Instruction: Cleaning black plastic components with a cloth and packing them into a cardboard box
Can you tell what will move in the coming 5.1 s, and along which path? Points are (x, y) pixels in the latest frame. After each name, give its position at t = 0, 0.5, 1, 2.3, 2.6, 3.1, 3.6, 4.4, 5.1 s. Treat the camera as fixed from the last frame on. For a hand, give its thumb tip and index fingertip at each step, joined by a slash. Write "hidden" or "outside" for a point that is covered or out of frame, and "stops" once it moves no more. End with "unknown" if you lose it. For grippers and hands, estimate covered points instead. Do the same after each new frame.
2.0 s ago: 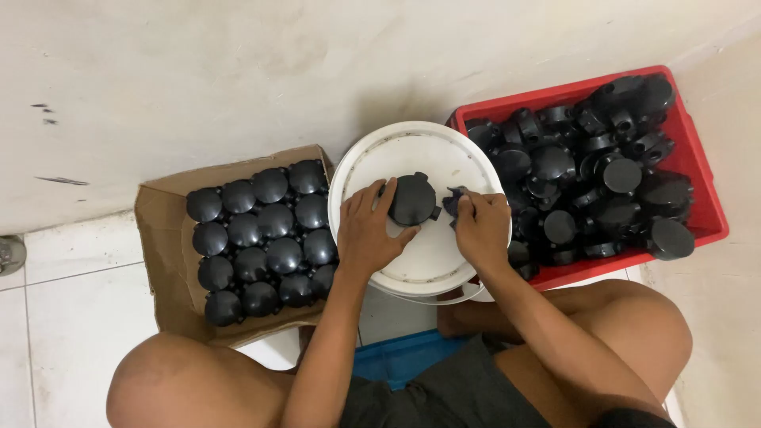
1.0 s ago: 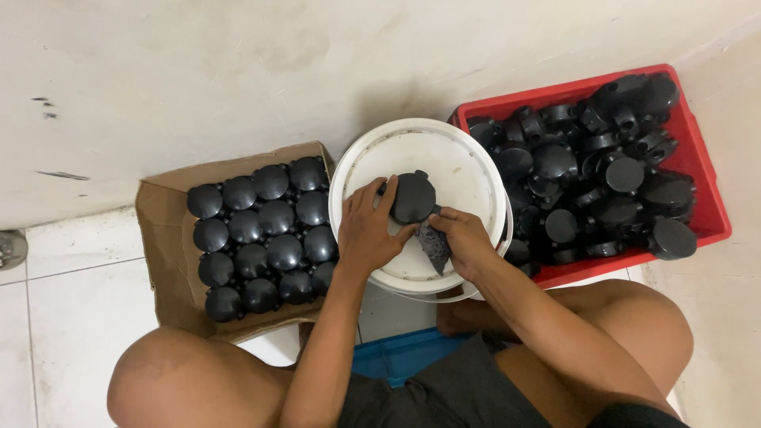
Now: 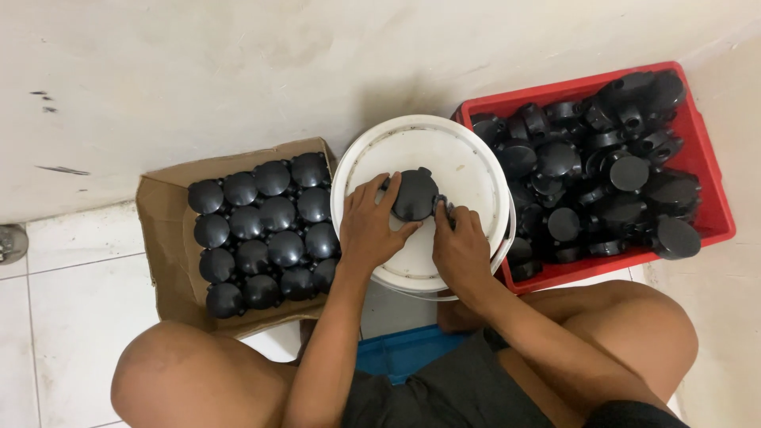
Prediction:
dark blue patterned cloth: (447, 212) (438, 217) (436, 215) (453, 181) (433, 183) (444, 205) (439, 206) (440, 213) (416, 178)
right hand: (444, 223)/(439, 205) (444, 228)/(435, 220) (443, 215)/(436, 201) (455, 188)/(460, 184) (443, 201)/(439, 176) (452, 207)/(448, 205) (439, 203)/(435, 207) (427, 204)/(436, 207) (422, 196)/(419, 183)

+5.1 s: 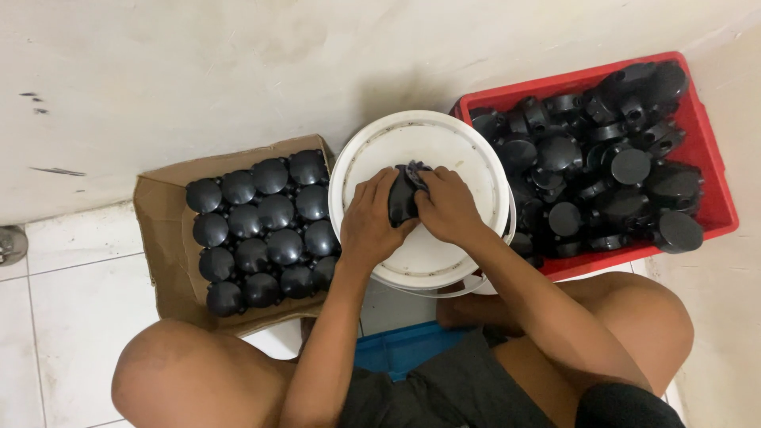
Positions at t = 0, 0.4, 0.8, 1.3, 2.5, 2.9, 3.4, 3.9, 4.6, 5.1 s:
dark blue patterned cloth: (415, 174) (414, 175) (436, 198) (461, 181) (441, 185) (413, 170) (411, 166) (392, 163) (428, 176) (439, 213)
left hand: (417, 220)/(397, 171) (418, 221)/(397, 172) (420, 222)/(396, 168) (389, 218)/(406, 187) (409, 219)/(401, 184) (407, 217)/(401, 182) (403, 220)/(402, 186) (404, 218)/(403, 198) (408, 219)/(406, 195) (417, 215)/(398, 176)
right hand: (422, 192)/(419, 179) (421, 189)/(414, 180) (432, 223)/(433, 200) (482, 169)/(475, 189) (436, 193)/(443, 210) (412, 183)/(415, 160) (410, 179)/(407, 180) (398, 163)/(397, 173) (422, 182)/(434, 194) (435, 189)/(436, 204)

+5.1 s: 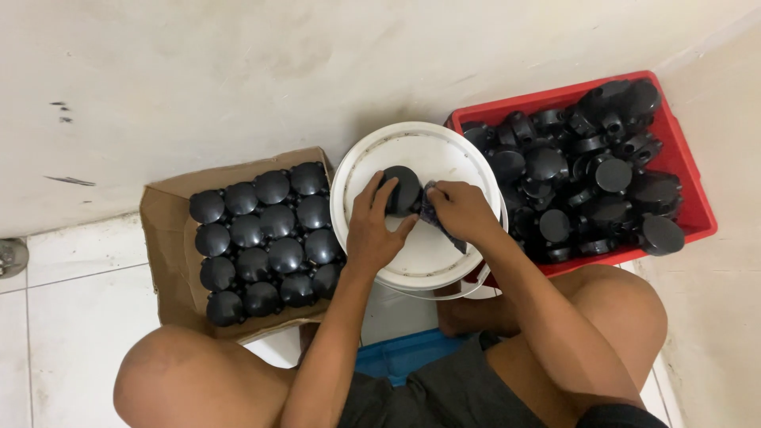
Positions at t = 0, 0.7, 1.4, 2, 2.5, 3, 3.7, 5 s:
dark blue patterned cloth: (435, 214) (406, 185) (414, 196) (421, 196) (417, 196) (417, 196) (425, 186) (437, 192)
left hand: (415, 216)/(396, 179) (408, 218)/(387, 173) (408, 218)/(393, 179) (407, 219)/(393, 178) (404, 215)/(394, 177) (403, 219)/(392, 179) (409, 219)/(396, 176) (416, 196)/(387, 183)
right hand: (431, 192)/(432, 207) (409, 209)/(400, 184) (404, 230)/(408, 195) (408, 225)/(419, 195) (403, 232)/(411, 194) (399, 231)/(408, 194) (410, 213)/(427, 187) (430, 210)/(426, 183)

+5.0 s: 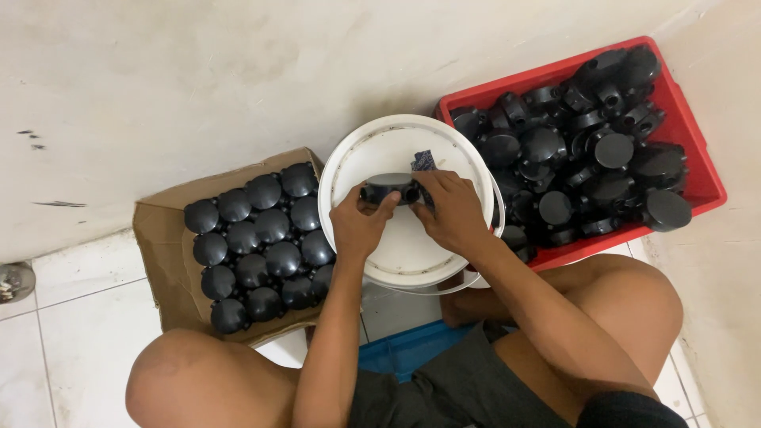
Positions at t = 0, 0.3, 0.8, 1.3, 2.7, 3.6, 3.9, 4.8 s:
round black plastic component: (390, 190) (396, 180) (371, 170) (261, 212) (295, 297) (290, 293) (285, 294) (297, 296)
left hand: (401, 192)/(372, 181) (376, 187)/(370, 186) (354, 188)/(345, 176) (243, 228)/(235, 220) (275, 309)/(278, 311) (271, 305)/(276, 306) (266, 292)/(261, 287) (466, 164)/(463, 155)
right hand: (418, 205)/(412, 177) (413, 187)/(424, 171) (390, 172)/(399, 164) (275, 214)/(282, 202) (292, 306)/(302, 294) (288, 305)/(296, 289) (280, 292)/(285, 278) (539, 102)/(532, 94)

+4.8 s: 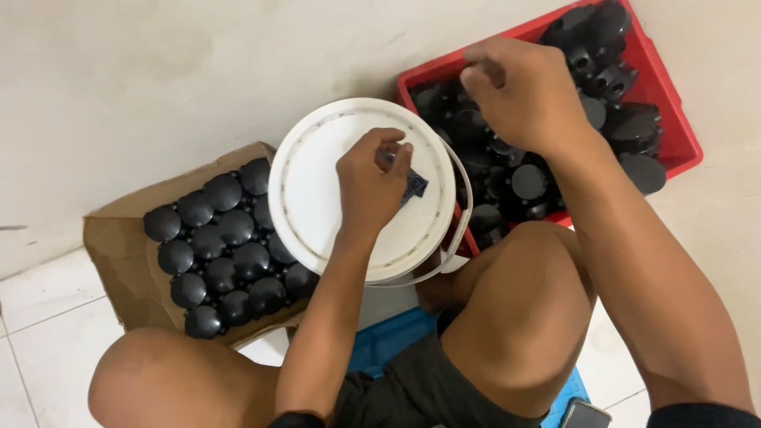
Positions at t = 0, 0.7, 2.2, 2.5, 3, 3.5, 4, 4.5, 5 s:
dark blue patterned cloth: (407, 180) (407, 180) (407, 180) (407, 180) (407, 180) (374, 166) (383, 154) (348, 189) (349, 187)
round black plastic component: hidden (511, 171) (468, 88) (370, 125) (331, 199) (328, 203) (335, 203) stops
left hand: (407, 148)/(403, 138) (507, 135)/(467, 130) (443, 119)/(428, 75) (351, 157)/(330, 117) (313, 228)/(298, 199) (336, 233)/(300, 186) (355, 232)/(313, 178) (341, 224)/(311, 157) (339, 219)/(307, 158)
right hand: (475, 73)/(468, 63) (526, 152)/(525, 147) (496, 92)/(505, 73) (398, 129)/(406, 104) (355, 204)/(361, 185) (369, 196)/(375, 178) (388, 163)/(390, 158) (348, 229)/(345, 218) (321, 242)/(321, 198)

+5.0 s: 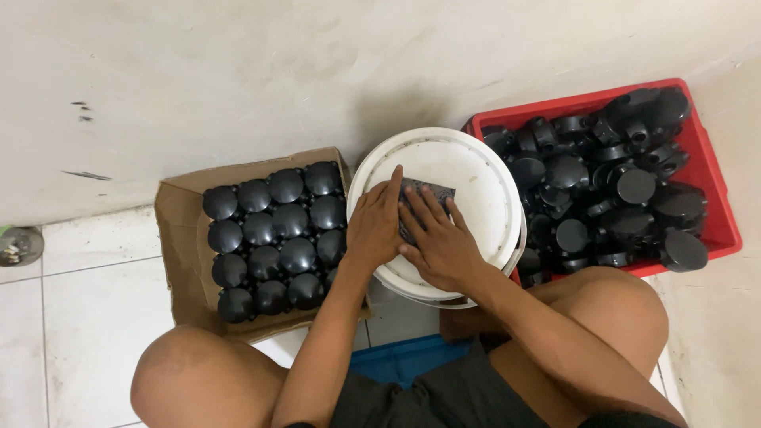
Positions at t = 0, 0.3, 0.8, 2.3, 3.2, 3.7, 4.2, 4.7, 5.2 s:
dark blue patterned cloth: (423, 203) (421, 209) (426, 210) (430, 209) (431, 203) (433, 212) (440, 203) (424, 195) (441, 203)
round black plastic component: (408, 212) (410, 211) (420, 211) (419, 212) (417, 210) (421, 211) (423, 210) (418, 207) (423, 210)
right hand: (398, 247)/(401, 208) (412, 245)/(426, 206) (403, 256)/(408, 215) (414, 258)/(410, 221) (409, 247)/(407, 212) (415, 256)/(424, 219) (424, 234)/(439, 198) (416, 217)/(421, 184) (439, 225)/(443, 195)

